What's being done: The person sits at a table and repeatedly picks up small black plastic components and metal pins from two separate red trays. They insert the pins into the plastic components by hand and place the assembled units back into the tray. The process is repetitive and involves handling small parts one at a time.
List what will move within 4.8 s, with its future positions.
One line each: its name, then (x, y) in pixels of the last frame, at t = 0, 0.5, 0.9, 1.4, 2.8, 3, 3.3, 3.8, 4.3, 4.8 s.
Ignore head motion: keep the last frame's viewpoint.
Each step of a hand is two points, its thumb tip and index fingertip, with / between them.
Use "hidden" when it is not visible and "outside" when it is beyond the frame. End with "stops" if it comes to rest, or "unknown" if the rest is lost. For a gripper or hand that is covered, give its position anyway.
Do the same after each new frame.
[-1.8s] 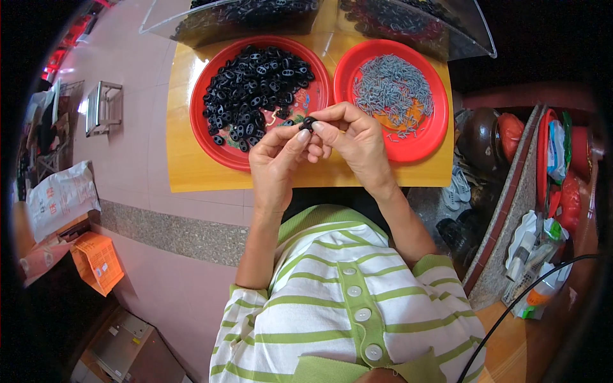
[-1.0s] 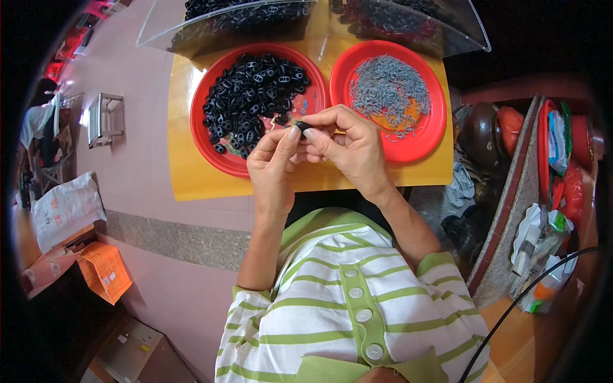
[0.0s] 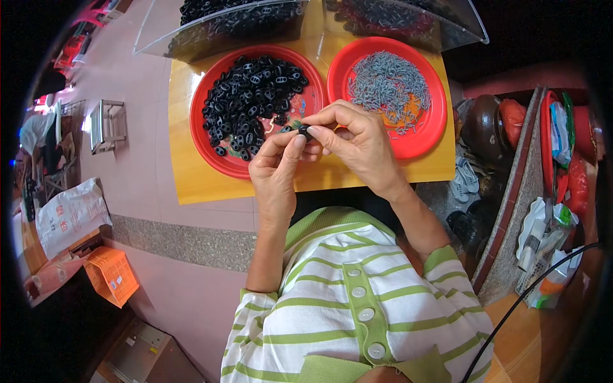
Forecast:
black oval plastic assembly: (304, 131) (300, 128) (308, 132) (329, 139) hidden hidden hidden hidden hidden hidden
black oval plastic piece: hidden hidden hidden hidden (284, 129) (325, 147) (340, 155) (330, 148) (327, 145) (311, 143)
small metal pin: hidden hidden hidden hidden hidden hidden hidden (370, 114) (343, 133) (318, 139)
left hand: (296, 137)/(302, 136) (291, 138)/(296, 133) (292, 139)/(297, 134) (324, 145)/(322, 131) (281, 132)/(277, 132) (327, 156)/(315, 153) (340, 163)/(340, 147) (326, 151)/(328, 137) (320, 145)/(321, 131) (309, 147)/(313, 140)
right hand: (315, 130)/(310, 122) (309, 137)/(306, 122) (311, 145)/(312, 122) (332, 150)/(330, 133) (393, 136)/(396, 130) (388, 134)/(393, 130) (384, 129)/(389, 126) (385, 119)/(381, 112) (352, 138)/(348, 129) (328, 140)/(321, 133)

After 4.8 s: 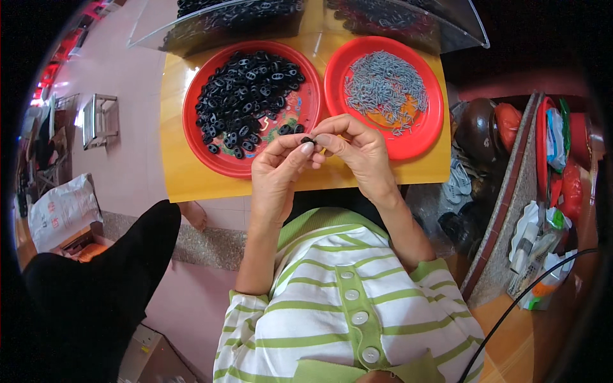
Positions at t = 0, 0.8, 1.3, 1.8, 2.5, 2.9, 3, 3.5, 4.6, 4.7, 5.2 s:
black oval plastic piece: (307, 142) (303, 145) (286, 152) (281, 152) (281, 153) (283, 151) (280, 151) (284, 147) (286, 144) stops
small metal pin: (315, 138) (309, 143) (292, 152) hidden hidden hidden hidden hidden hidden hidden hidden
black oval plastic cap: hidden hidden hidden (289, 128) (283, 124) (298, 126) (299, 128) (296, 140) stops
left hand: (305, 146)/(310, 138) (302, 149)/(308, 146) (284, 157)/(292, 153) (278, 156)/(283, 153) (278, 156)/(283, 152) (280, 155)/(284, 151) (279, 155)/(284, 149) (281, 152)/(286, 146) (285, 149)/(290, 143) stops
right hand: (325, 139)/(319, 132) (317, 144)/(312, 141) (301, 152)/(296, 148) (294, 129)/(289, 120) (290, 129)/(289, 119) (302, 130)/(298, 117) (304, 131)/(300, 118) (307, 144)/(296, 131) stops

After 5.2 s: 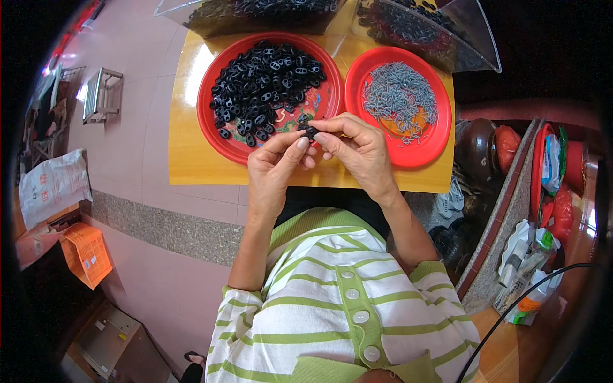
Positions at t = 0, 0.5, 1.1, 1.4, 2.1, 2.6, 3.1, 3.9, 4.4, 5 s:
black oval plastic piece: (305, 137) (305, 130) (317, 131) (341, 144) (462, 20) hidden hidden hidden hidden hidden
black oval plastic cap: (311, 132) (309, 129) (318, 130) (342, 143) (463, 19) hidden hidden hidden hidden hidden
black oval plastic piece: hidden hidden hidden hidden hidden (304, 120) (313, 131) (315, 137) stops
small metal pin: hidden hidden hidden hidden hidden hidden hidden (336, 136) (321, 138) (318, 141)
left hand: (302, 142)/(309, 134) (299, 132)/(310, 130) (306, 135)/(309, 116) (332, 148)/(338, 135) (300, 123)/(299, 114) (303, 122)/(300, 116) (307, 135)/(310, 129) (312, 140)/(318, 134) (308, 141)/(317, 135) (311, 143)/(318, 140)
right hand: (323, 136)/(316, 125) (319, 138)/(314, 120) (322, 145)/(323, 126) (341, 156)/(342, 141) (457, 29)/(464, 16) (399, 136)/(402, 133) (392, 140)/(397, 136) (347, 138)/(344, 131) (334, 139)/(331, 132) (326, 142)/(329, 136)

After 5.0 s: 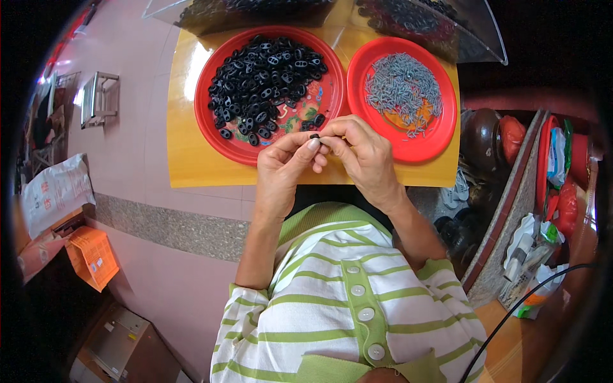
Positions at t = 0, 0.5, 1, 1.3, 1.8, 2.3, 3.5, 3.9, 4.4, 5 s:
black oval plastic piece: (314, 138) (307, 153) (306, 158) (308, 157) (294, 142) (303, 133) (302, 135) (305, 134) (309, 124) (308, 119)
small metal pin: (321, 139) (315, 152) hidden hidden hidden hidden hidden hidden hidden hidden
black oval plastic cap: hidden hidden hidden (277, 121) (308, 120) (320, 129) (311, 132) (308, 131) (311, 121) (309, 118)
left hand: (313, 141)/(320, 137) (304, 155)/(309, 150) (304, 161)/(311, 155) (304, 160)/(312, 154) (290, 146)/(297, 140) (299, 137)/(304, 132) (299, 140)/(303, 132) (302, 140)/(309, 131) (307, 131)/(312, 123) (289, 121)/(303, 117)
right hand: (329, 140)/(332, 133) (316, 118)/(315, 114) (274, 128)/(271, 116) (278, 126)/(277, 114) (314, 124)/(305, 112) (331, 133)/(319, 118) (324, 134)/(315, 123) (321, 133)/(313, 125) (324, 124)/(321, 121) (316, 137)/(320, 110)

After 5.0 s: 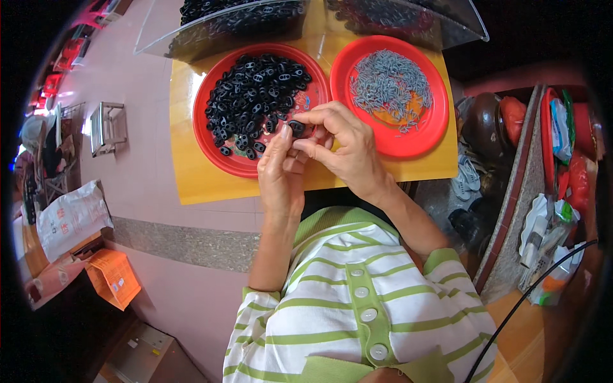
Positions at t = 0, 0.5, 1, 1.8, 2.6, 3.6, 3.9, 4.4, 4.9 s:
black oval plastic piece: (296, 128) (304, 127) (307, 138) (315, 149) hidden hidden hidden hidden hidden
black oval plastic cap: (297, 127) (304, 126) (308, 137) (315, 148) hidden hidden hidden hidden hidden
left hand: (279, 133)/(293, 127) (290, 134)/(292, 119) (300, 148)/(297, 128) (309, 156)/(307, 143) (276, 127)/(273, 119) (283, 120)/(279, 115) (282, 119)/(279, 117) (282, 118)/(279, 116) (277, 130)/(284, 126)
right hand: (304, 144)/(304, 119) (312, 140)/(309, 118) (313, 146)/(314, 129) (322, 158)/(321, 141) (455, 3)/outside (392, 115)/(397, 107) (392, 160)/(399, 146) (388, 165)/(388, 148) (385, 149)/(388, 142)

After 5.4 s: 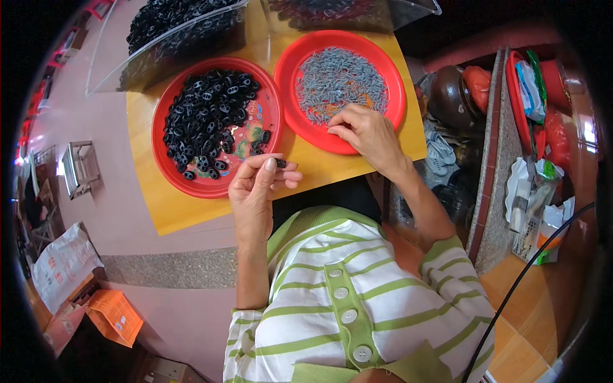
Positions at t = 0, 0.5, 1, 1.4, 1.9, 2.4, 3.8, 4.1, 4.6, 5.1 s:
black oval plastic piece: (280, 164) (284, 160) (286, 155) (281, 154) (277, 159) (271, 166) (240, 157) (239, 157) (241, 152) (243, 151)
small metal pin: hidden hidden (298, 137) (285, 150) (282, 159) (276, 164) hidden hidden hidden hidden
black oval plastic cap: hidden hidden hidden hidden hidden hidden (260, 133) (258, 129) (249, 136) (249, 142)
left hand: (267, 161)/(277, 157) (277, 162)/(284, 153) (281, 160)/(287, 150) (275, 161)/(283, 151) (274, 163)/(280, 155) (268, 170)/(272, 163) (241, 160)/(242, 154) (239, 161)/(240, 155) (241, 155)/(245, 151) (243, 154)/(246, 150)
right hand: (335, 129)/(339, 125) (340, 122)/(345, 118) (310, 139)/(304, 131) (295, 149)/(288, 144) (289, 155)/(284, 151) (283, 160)/(276, 157) (266, 133)/(261, 123) (261, 128)/(260, 118) (259, 135)/(254, 128) (261, 141)/(254, 133)

